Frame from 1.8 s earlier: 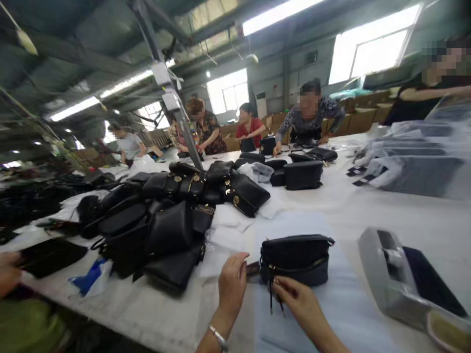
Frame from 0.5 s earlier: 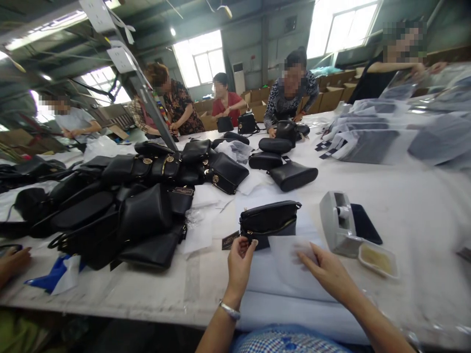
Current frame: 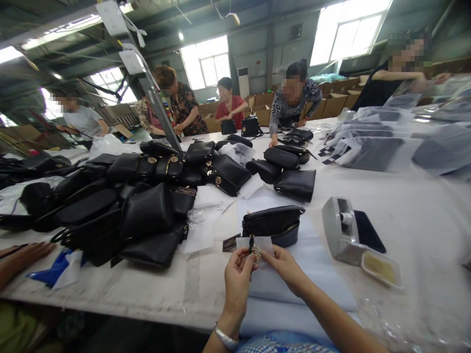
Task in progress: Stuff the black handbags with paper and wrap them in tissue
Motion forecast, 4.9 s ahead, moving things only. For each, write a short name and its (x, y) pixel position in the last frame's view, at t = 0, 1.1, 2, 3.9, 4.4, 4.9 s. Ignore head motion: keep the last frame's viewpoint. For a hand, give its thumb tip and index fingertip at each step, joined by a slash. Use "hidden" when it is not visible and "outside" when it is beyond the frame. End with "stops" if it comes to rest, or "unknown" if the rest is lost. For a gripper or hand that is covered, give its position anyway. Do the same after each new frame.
right hand: (262, 250)/(256, 251) (265, 248)/(255, 256) (251, 250)/(257, 262) unknown

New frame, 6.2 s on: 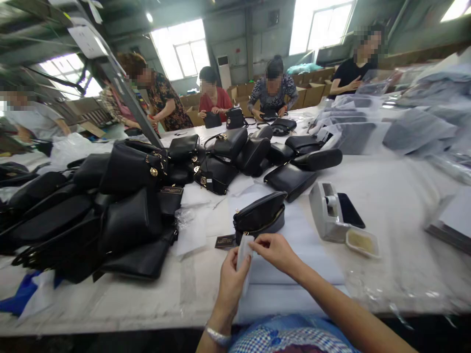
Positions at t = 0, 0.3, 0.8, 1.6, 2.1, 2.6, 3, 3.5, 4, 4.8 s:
strip of clear tape: hidden hidden hidden hidden hidden hidden hidden (339, 231) (275, 264) (254, 271)
left hand: (250, 254)/(248, 249) (249, 256)/(249, 249) (251, 259)/(250, 252) (253, 256)/(246, 245) (254, 255)/(249, 246) (249, 275)/(247, 273) (249, 276)/(246, 273) (249, 275)/(246, 274) (248, 274)/(250, 274) (248, 276)/(251, 276)
right hand: (250, 243)/(256, 253) (254, 247)/(255, 254) (254, 249)/(249, 252) (253, 254)/(250, 248) (252, 285)/(257, 288) (275, 269)/(270, 264) (340, 215)/(336, 219) (343, 232)/(338, 233) (278, 265)/(276, 269) (256, 273)/(249, 277)

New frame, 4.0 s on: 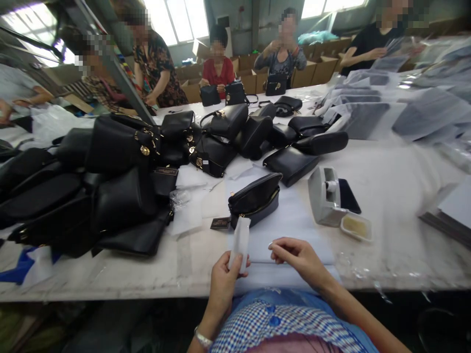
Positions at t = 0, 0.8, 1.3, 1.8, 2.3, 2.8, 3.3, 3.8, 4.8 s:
small white tissue piece: (240, 243) (243, 244) (241, 245) (233, 235) (231, 228) (230, 222) (218, 227) (218, 227) hidden
large white tissue sheet: (276, 233) (276, 233) (276, 233) (276, 233) (276, 233) (276, 233) (267, 244) (271, 246) (258, 185)
strip of clear tape: (269, 246) (248, 252) hidden hidden hidden hidden hidden hidden hidden
left hand: (242, 254)/(244, 254) (242, 256)/(245, 256) (244, 254)/(234, 243) (233, 231)/(214, 211) (217, 220)/(229, 202) (232, 214)/(233, 207) (253, 261)/(251, 239) (246, 268)/(261, 257) (256, 158)/(247, 137)
right hand: (273, 247)/(270, 250) (250, 253)/(243, 257) (253, 249)/(247, 253) (278, 202)/(286, 177) (289, 202)/(281, 193) (307, 213)/(297, 210) (299, 260)/(293, 248) (315, 285)/(300, 285) (286, 180)/(283, 160)

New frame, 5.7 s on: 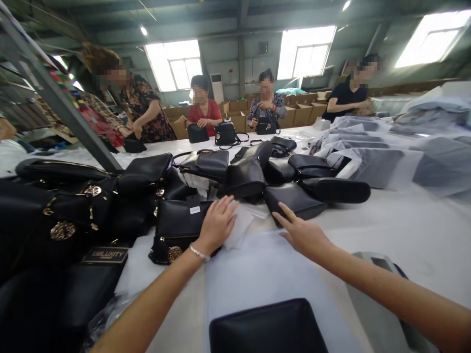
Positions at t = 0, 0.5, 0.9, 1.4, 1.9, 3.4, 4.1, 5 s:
black zippered handbag with hang tag: (266, 332) (266, 332) (266, 332) outside outside outside stops
large white tissue sheet: (261, 289) (261, 289) (261, 289) (261, 289) (261, 289) (267, 305) (262, 286) outside
black handbag with gold medallion: (182, 231) (176, 215) stops
small white paper square: (239, 224) (224, 218) (227, 222) stops
left hand: (233, 217)/(239, 203) (209, 229)/(215, 221) (222, 239)/(228, 234) (226, 323)/(218, 286) (238, 338)/(221, 300) outside unknown
right hand: (282, 232)/(273, 215) (238, 223)/(231, 217) (270, 253)/(263, 240) (285, 279)/(277, 262) outside/(326, 303) (265, 254)/(262, 250) (265, 246)/(264, 248) outside

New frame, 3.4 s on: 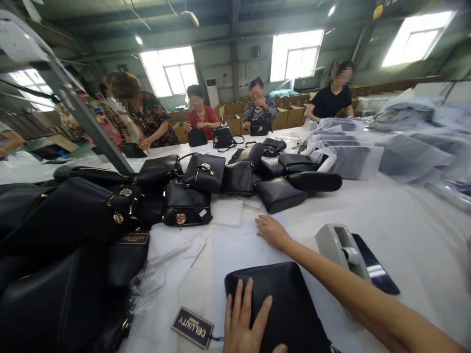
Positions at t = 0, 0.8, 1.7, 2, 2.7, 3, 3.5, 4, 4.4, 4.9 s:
large white tissue sheet: (261, 270) (257, 256) (280, 302) (284, 314) outside outside outside outside outside (287, 341)
right hand: (259, 233)/(257, 231) (259, 227)/(258, 228) (301, 302)/(285, 308) (318, 342)/(297, 340) outside outside outside outside outside (295, 316)/(291, 305)

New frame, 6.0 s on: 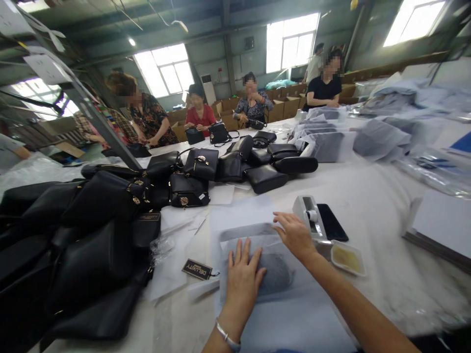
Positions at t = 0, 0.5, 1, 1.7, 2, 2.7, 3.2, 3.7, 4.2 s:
strip of clear tape: hidden hidden (325, 245) (319, 257) (265, 238) hidden hidden hidden hidden
strip of clear tape: hidden hidden hidden hidden hidden hidden (322, 243) (333, 260) (237, 243)
left hand: (261, 266)/(261, 248) (257, 266)/(259, 247) (256, 265)/(258, 247) (256, 264)/(259, 247) (256, 265)/(258, 246) (256, 265)/(258, 247) (256, 264)/(258, 247) (255, 263)/(256, 244) (231, 251)/(231, 233)
right hand: (276, 226)/(274, 223) (323, 234)/(321, 236) (333, 251)/(329, 249) (312, 259)/(308, 260) (268, 242)/(271, 242) (321, 230)/(322, 234) (332, 249)/(327, 249) (328, 259)/(323, 258) (246, 250)/(249, 253)

